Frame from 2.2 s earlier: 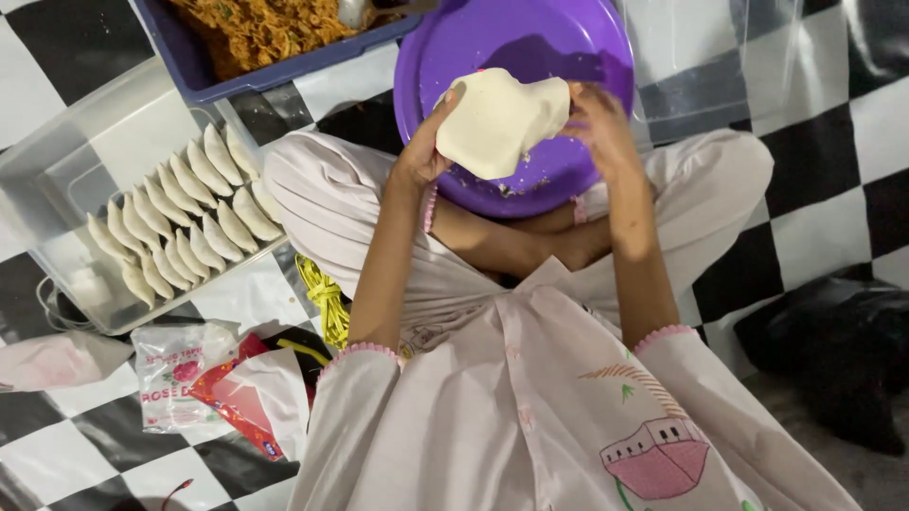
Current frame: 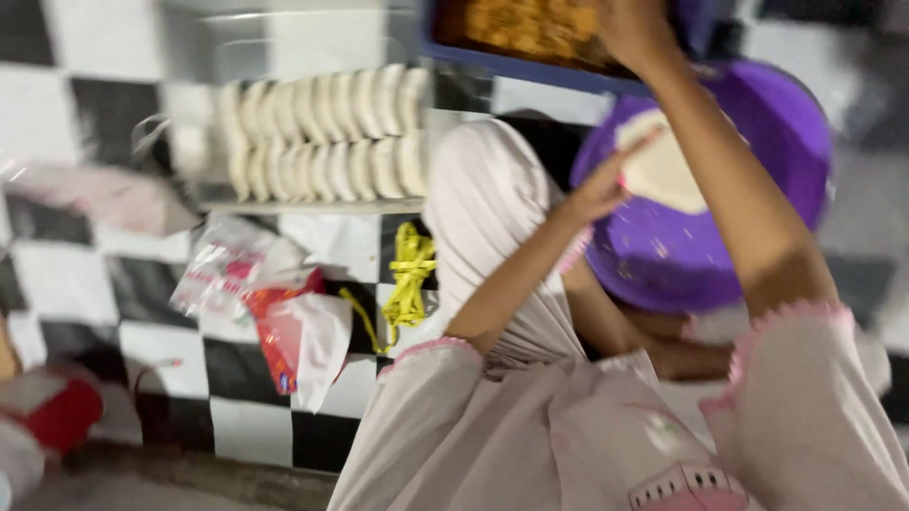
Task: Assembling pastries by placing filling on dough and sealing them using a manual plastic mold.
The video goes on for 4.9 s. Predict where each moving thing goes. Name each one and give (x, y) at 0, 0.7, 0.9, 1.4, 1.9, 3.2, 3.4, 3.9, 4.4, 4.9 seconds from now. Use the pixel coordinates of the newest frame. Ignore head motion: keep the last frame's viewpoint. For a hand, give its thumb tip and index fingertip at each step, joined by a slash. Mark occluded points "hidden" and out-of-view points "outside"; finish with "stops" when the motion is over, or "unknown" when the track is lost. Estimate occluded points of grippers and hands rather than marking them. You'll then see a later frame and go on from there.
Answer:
pink plastic pastry mold: (628, 179) (619, 209) (622, 204) (622, 201) (631, 196) hidden hidden hidden hidden hidden
pale dough wrapper: (668, 159) (653, 198) (657, 193) (663, 187) (675, 178) (674, 210) stops
portion of orange shredded filling: hidden hidden hidden (604, 55) (631, 49) (718, 217) (714, 218) (716, 221) stops
left hand: (645, 185)/(662, 132) (631, 210)/(652, 168) (623, 212)/(656, 166) (624, 207)/(661, 161) (638, 208)/(670, 156) (651, 199)/(672, 195) (653, 197)/(671, 194) stops
right hand: (603, 1)/(604, 2) (585, 88)/(585, 66) (589, 80)/(595, 48) (591, 32)/(594, 27) (625, 35)/(619, 20) (706, 229)/(719, 210) (703, 230)/(710, 208) (718, 231)/(724, 206) (730, 231)/(739, 214) (736, 230)/(743, 212)

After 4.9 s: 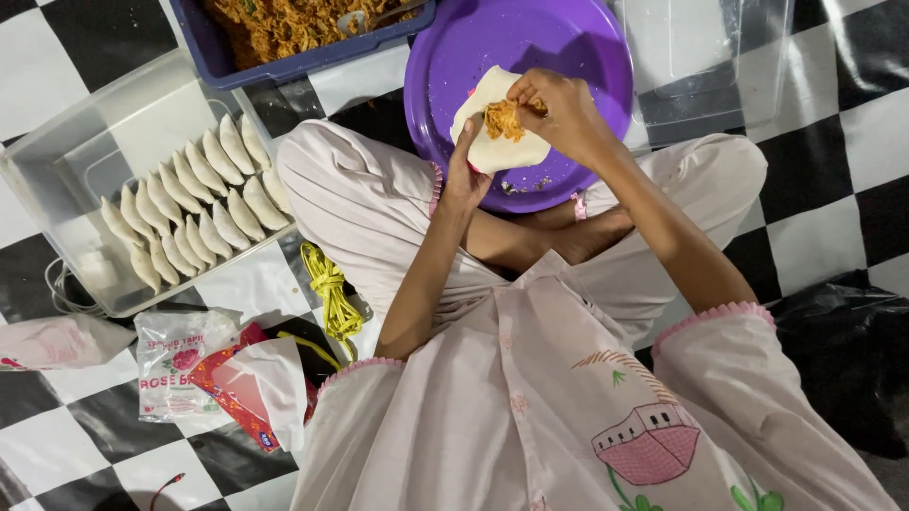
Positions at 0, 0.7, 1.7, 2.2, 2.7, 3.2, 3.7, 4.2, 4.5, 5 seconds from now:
right hand: (521, 116)/(516, 98) (519, 115)/(508, 90) (435, 2)/(439, 10) (502, 135)/(507, 111) (514, 132)/(509, 113) (521, 135)/(508, 123) (528, 111)/(503, 110) (538, 166)/(521, 145) (532, 147)/(515, 128) (504, 138)/(518, 134)

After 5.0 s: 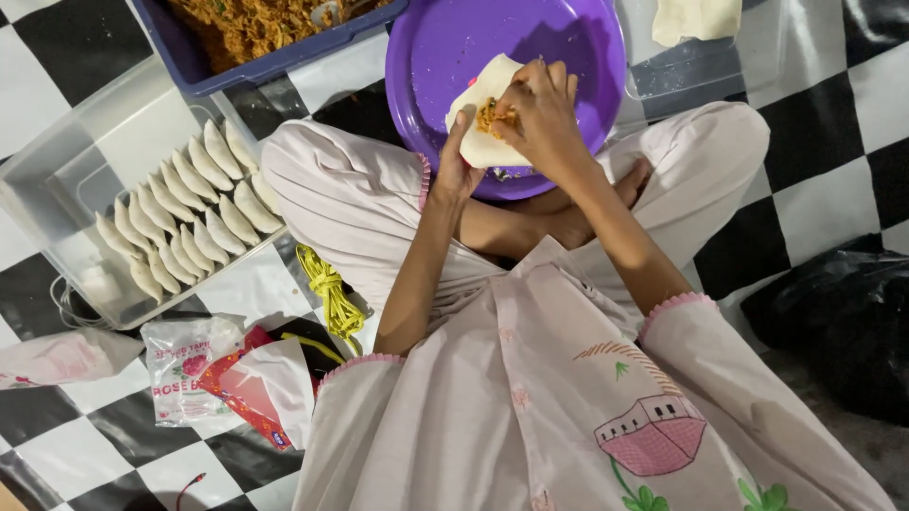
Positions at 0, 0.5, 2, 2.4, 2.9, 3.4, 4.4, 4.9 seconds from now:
right hand: (492, 124)/(507, 118) (518, 110)/(510, 99) (511, 125)/(509, 110) (514, 120)/(516, 108) (533, 109)/(509, 105) (515, 118)/(520, 85) (518, 132)/(511, 105) (539, 132)/(501, 108)

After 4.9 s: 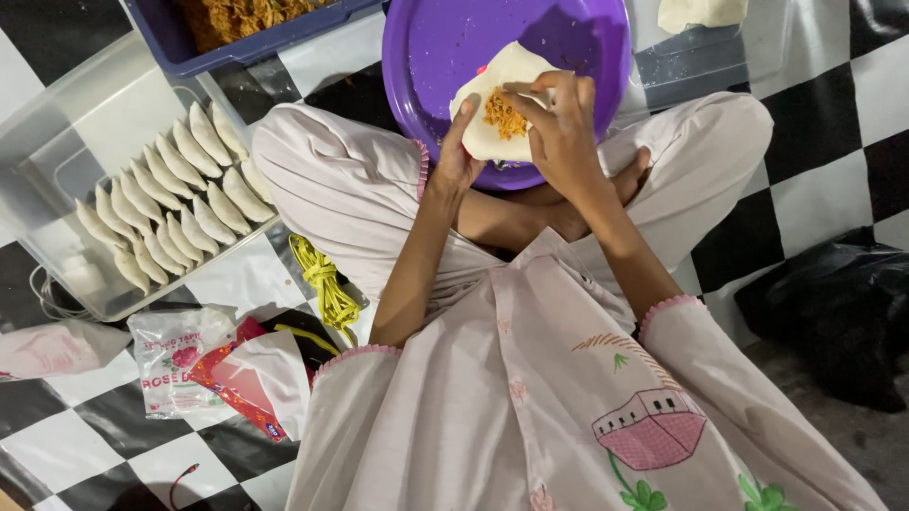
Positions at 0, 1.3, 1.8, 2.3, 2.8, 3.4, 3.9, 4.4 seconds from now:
pink plastic pastry mold: hidden hidden hidden (467, 136) (469, 133) (483, 127) (497, 120) (492, 130)
pale dough wrapper: (503, 104) (496, 93) (511, 106) (522, 106) (516, 108) (506, 100) (528, 103) (526, 116)
left hand: (468, 106)/(493, 93) (454, 94)/(480, 80) (459, 99)/(487, 88) (453, 90)/(491, 83) (437, 90)/(497, 87) (430, 93)/(504, 85) (501, 124)/(501, 106) (508, 130)/(492, 111)
right hand: (541, 119)/(502, 93) (574, 83)/(570, 70) (583, 79)/(538, 72) (544, 108)/(550, 85) (537, 110)/(539, 97) (479, 142)/(517, 104) (524, 125)/(529, 101) (515, 136)/(525, 125)

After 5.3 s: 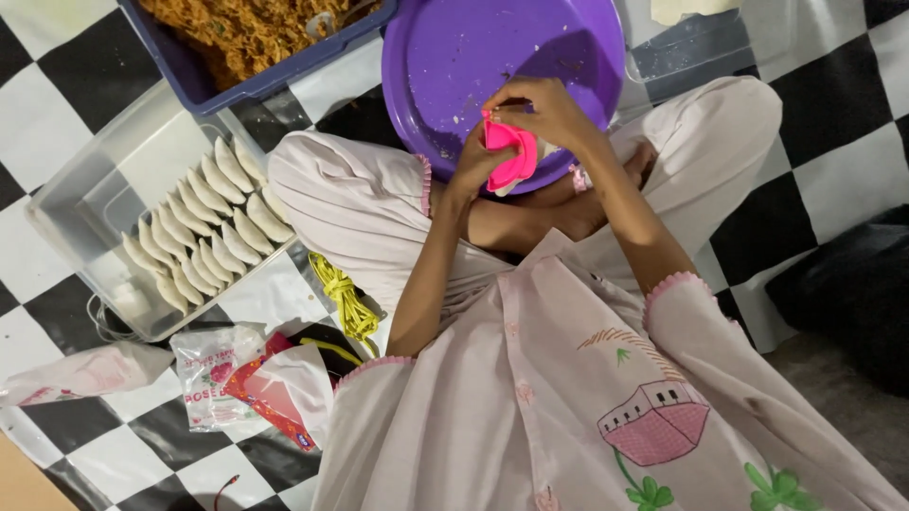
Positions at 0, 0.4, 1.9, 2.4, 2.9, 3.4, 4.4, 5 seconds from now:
pink plastic pastry mold: (510, 152) (508, 150) (471, 133) (456, 121) (456, 124) (454, 129) (462, 127) (458, 107)
pale dough wrapper: (541, 149) (540, 155) (499, 156) (487, 150) (487, 158) (510, 159) hidden hidden
left hand: (517, 151)/(511, 124) (518, 148)/(513, 122) (470, 119)/(483, 105) (443, 111)/(456, 103) (441, 114)/(454, 106) (435, 117)/(448, 106) (433, 109)/(446, 114) (435, 80)/(459, 83)
right hand: (497, 119)/(490, 106) (512, 117)/(498, 96) (504, 139)/(494, 122) (477, 167)/(475, 136) (476, 172)/(482, 144) (510, 151)/(507, 139) outside (461, 155)/(467, 106)

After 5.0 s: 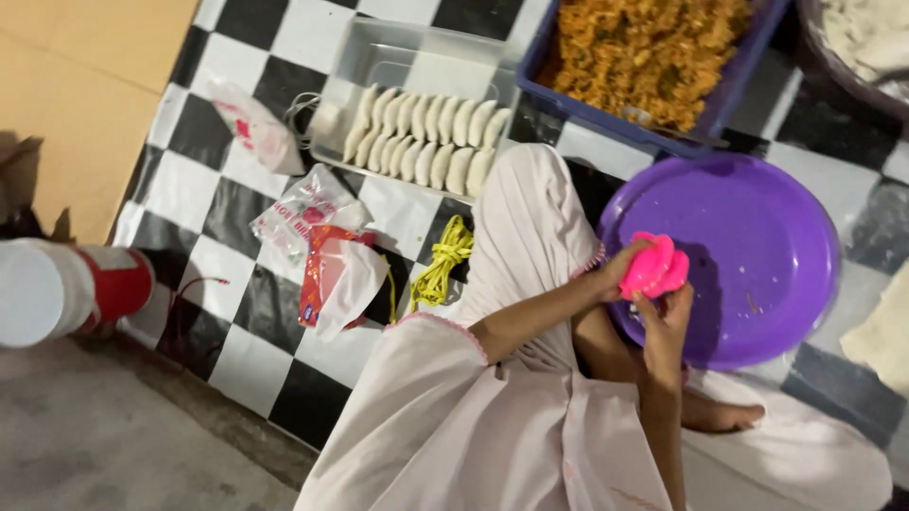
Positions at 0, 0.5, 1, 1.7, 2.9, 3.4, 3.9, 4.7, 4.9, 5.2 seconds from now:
pink plastic pastry mold: (653, 267) (666, 269) (667, 275) (669, 281) (666, 303) (664, 313) (656, 315) (647, 294) stops
left hand: (653, 236)/(661, 253) (666, 243)/(672, 263) (675, 247)/(677, 269) (689, 262)/(679, 284) (693, 281)/(683, 301) (682, 284)/(680, 295) (679, 288)/(676, 296) (655, 261)/(655, 277) stops
right hand: (632, 296)/(668, 274) (649, 291)/(678, 285) (668, 285)/(677, 294) (689, 290)/(682, 302) (699, 299)/(695, 299) (701, 299)/(692, 307) (696, 295)/(686, 308) (687, 315)/(680, 306) (684, 309)/(676, 304) (683, 298)/(674, 293)

